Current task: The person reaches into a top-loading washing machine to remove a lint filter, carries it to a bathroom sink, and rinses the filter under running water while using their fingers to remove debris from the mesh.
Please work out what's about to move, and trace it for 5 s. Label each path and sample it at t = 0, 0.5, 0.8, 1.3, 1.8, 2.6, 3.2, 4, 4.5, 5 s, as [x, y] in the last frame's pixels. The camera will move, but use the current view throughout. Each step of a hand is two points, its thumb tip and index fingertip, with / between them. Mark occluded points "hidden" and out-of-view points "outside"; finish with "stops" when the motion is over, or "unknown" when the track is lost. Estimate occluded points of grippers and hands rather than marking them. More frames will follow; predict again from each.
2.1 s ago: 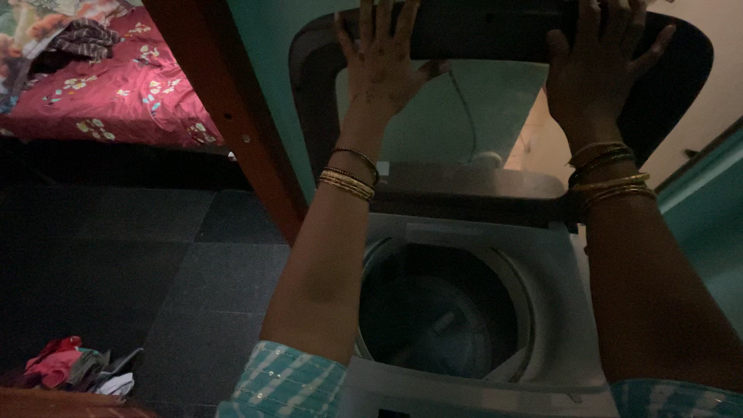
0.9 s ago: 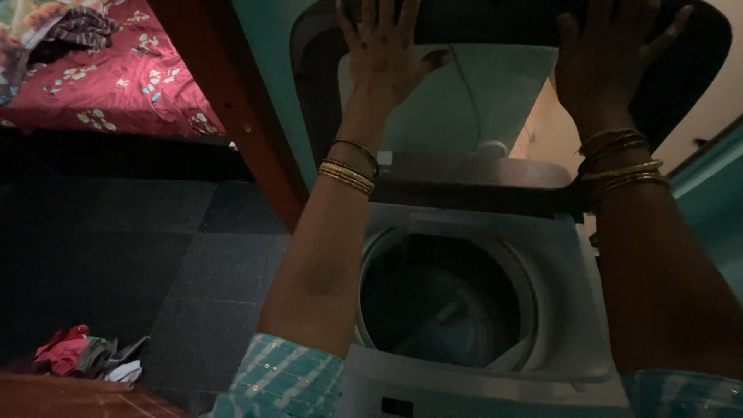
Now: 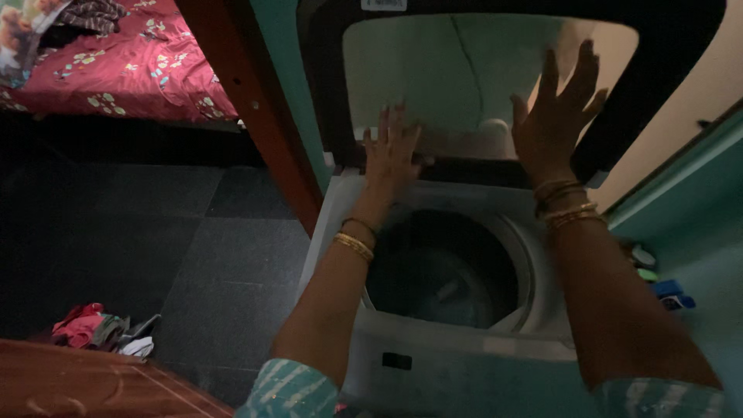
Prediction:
left hand: [429, 163]/[420, 125] [401, 207]/[402, 196] [391, 207]/[395, 192] [383, 201]/[391, 195] [393, 199]/[394, 197] [398, 195]/[398, 195] [400, 198]/[400, 194] [399, 196]/[401, 194] [396, 204]/[400, 201] [393, 238]/[390, 244]
right hand: [515, 105]/[551, 53] [462, 212]/[462, 214] [432, 237]/[426, 236] [413, 233]/[411, 236] [410, 235]/[409, 239] [409, 237]/[410, 242] [410, 237]/[412, 242] [417, 241]/[419, 247] [425, 244]/[428, 252] [449, 248]/[454, 257]

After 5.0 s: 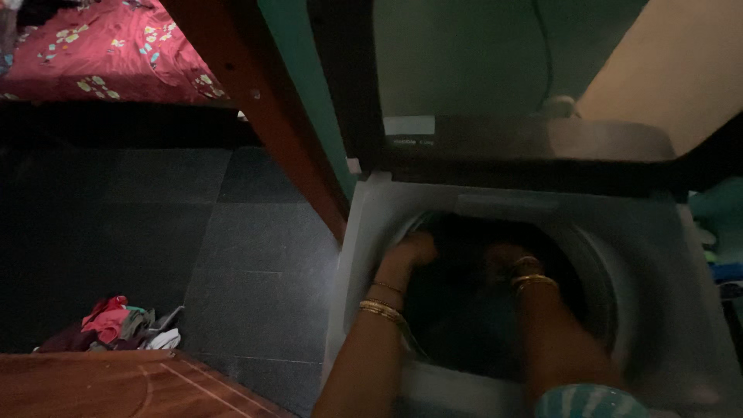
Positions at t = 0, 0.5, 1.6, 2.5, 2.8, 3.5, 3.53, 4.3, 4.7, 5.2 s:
gray hinged lint filter: hidden [471, 261] [492, 264] [537, 270] [590, 265] outside outside outside hidden hidden
left hand: [430, 250]/[426, 256] [435, 253]/[434, 251] [467, 255]/[458, 256] [517, 245]/[496, 214] [572, 254]/[553, 228] outside outside outside unknown
right hand: [493, 254]/[499, 264] [528, 292]/[517, 281] [546, 278]/[538, 280] [640, 328]/[614, 287] outside/[710, 294] outside outside unknown

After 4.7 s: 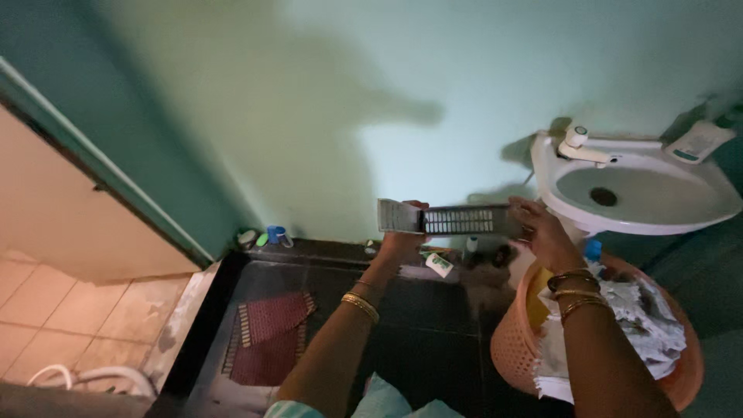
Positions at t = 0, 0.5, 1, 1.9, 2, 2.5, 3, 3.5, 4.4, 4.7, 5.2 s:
gray hinged lint filter: [443, 219] [465, 164] [453, 154] [426, 185] [431, 186] [465, 175] [477, 177] [554, 135] [608, 154] [624, 153] [617, 145]
green toothbrush: [432, 253] [432, 253] [432, 253] [432, 253] [472, 187] hidden hidden hidden hidden [636, 172] [648, 155]
left hand: [429, 236]/[423, 207] [447, 171]/[445, 144] [427, 168]/[427, 145] [421, 196]/[415, 193] [423, 197]/[417, 190] [453, 186]/[450, 186] [465, 183]/[459, 178] [531, 134]/[542, 129] [589, 163]/[588, 144] [600, 162]/[601, 146] [603, 168]/[597, 158]
right hand: [518, 208]/[510, 200] [527, 160]/[525, 158] [498, 140]/[499, 144] [474, 190]/[472, 191] [480, 190]/[477, 188] [504, 182]/[506, 187] [514, 188]/[517, 185] [498, 169]/[496, 166] [609, 176]/[612, 173] [623, 173]/[634, 172] [639, 149]/[623, 149]

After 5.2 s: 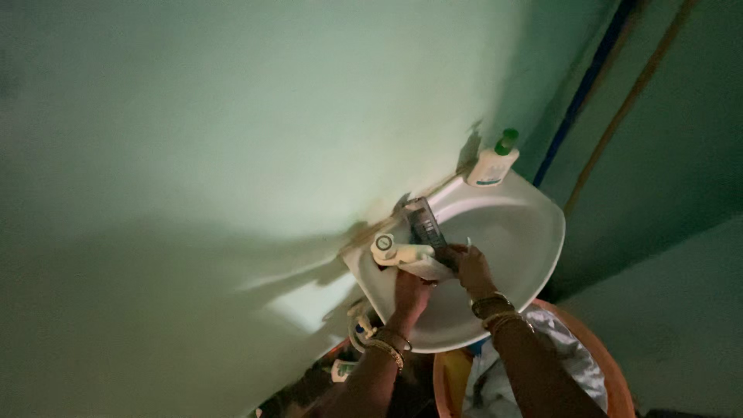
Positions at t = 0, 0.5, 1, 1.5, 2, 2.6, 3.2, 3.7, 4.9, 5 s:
gray hinged lint filter: [432, 242] [454, 243] [443, 256] [445, 258] [446, 261] [450, 272] [466, 264] [462, 260] [446, 284] [446, 284]
green toothbrush: [469, 245] [476, 249] [472, 252] [476, 253] [475, 253] [476, 259] [496, 252] [501, 253] hidden hidden
orange laundry basket with clothes: [534, 372] [534, 372] [534, 372] [534, 372] [534, 372] [534, 372] [534, 372] [534, 372] [525, 407] [509, 417]
left hand: [438, 279]/[424, 265] [425, 282]/[423, 277] [397, 259]/[399, 240] [402, 248]/[391, 237] [402, 252]/[382, 228] [393, 247]/[385, 233] [454, 301]/[434, 279] [459, 282]/[462, 271] [436, 407]/[425, 406] [420, 417]/[409, 416]
right hand: [457, 243]/[442, 246] [456, 257]/[465, 253] [452, 249]/[447, 253] [457, 248]/[452, 253] [457, 255]/[456, 261] [459, 261]/[459, 275] [480, 253]/[473, 262] [497, 257]/[490, 256] [594, 395]/[597, 395] [578, 401]/[580, 399]

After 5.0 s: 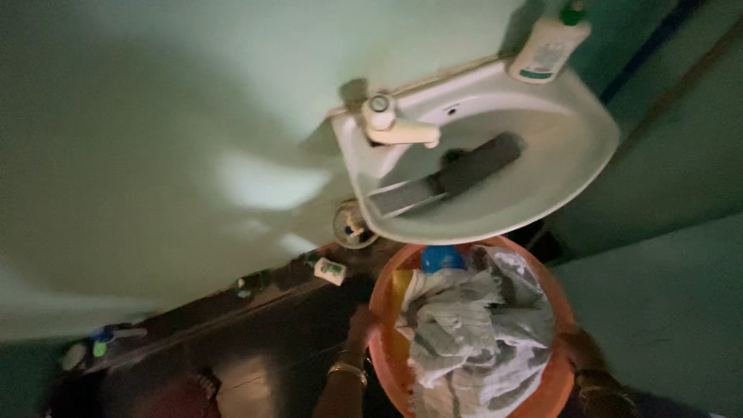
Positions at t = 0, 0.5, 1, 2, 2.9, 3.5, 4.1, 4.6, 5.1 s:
gray hinged lint filter: [450, 178] [450, 178] [450, 178] [450, 178] [450, 178] [450, 178] [454, 165] [471, 150] [463, 143]
green toothbrush: hidden hidden [332, 293] hidden hidden hidden [470, 169] [465, 183] [461, 199]
orange laundry basket with clothes: [472, 334] [297, 347] [242, 307] stops
left hand: [382, 312]/[372, 308] [229, 344]/[223, 342] [187, 252]/[173, 239] [399, 121]/[391, 93] [396, 123]/[386, 112] [387, 125]/[401, 102] [405, 205]/[405, 189] [458, 182]/[445, 146] [462, 162]/[433, 134]
right hand: [553, 340]/[556, 338] [379, 330]/[383, 323] [331, 301]/[328, 293] [447, 139]/[448, 153] [440, 154]/[435, 157] [451, 158]/[448, 160] [472, 181]/[467, 169] [447, 175]/[444, 180] [448, 180]/[442, 177]

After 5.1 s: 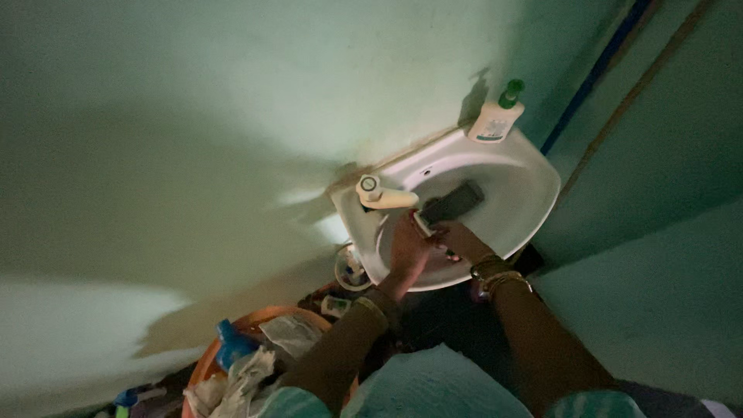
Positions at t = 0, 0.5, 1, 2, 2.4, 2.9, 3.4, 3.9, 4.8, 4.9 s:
green toothbrush: [448, 251] [446, 216] [432, 227] [430, 229] [438, 224] [449, 217] [450, 215] [452, 214] [459, 202] [469, 199]
left hand: [445, 232]/[418, 209] [420, 232]/[417, 229] [414, 238]/[413, 243] [410, 231]/[412, 227] stops
right hand: [436, 236]/[430, 232] [452, 234]/[452, 225] [437, 232]/[436, 231] [440, 230]/[441, 233] [443, 224]/[448, 228] [456, 216]/[454, 214] [453, 225]/[452, 223] [466, 211]/[464, 213] [463, 201]/[469, 199] [483, 200]/[478, 190]

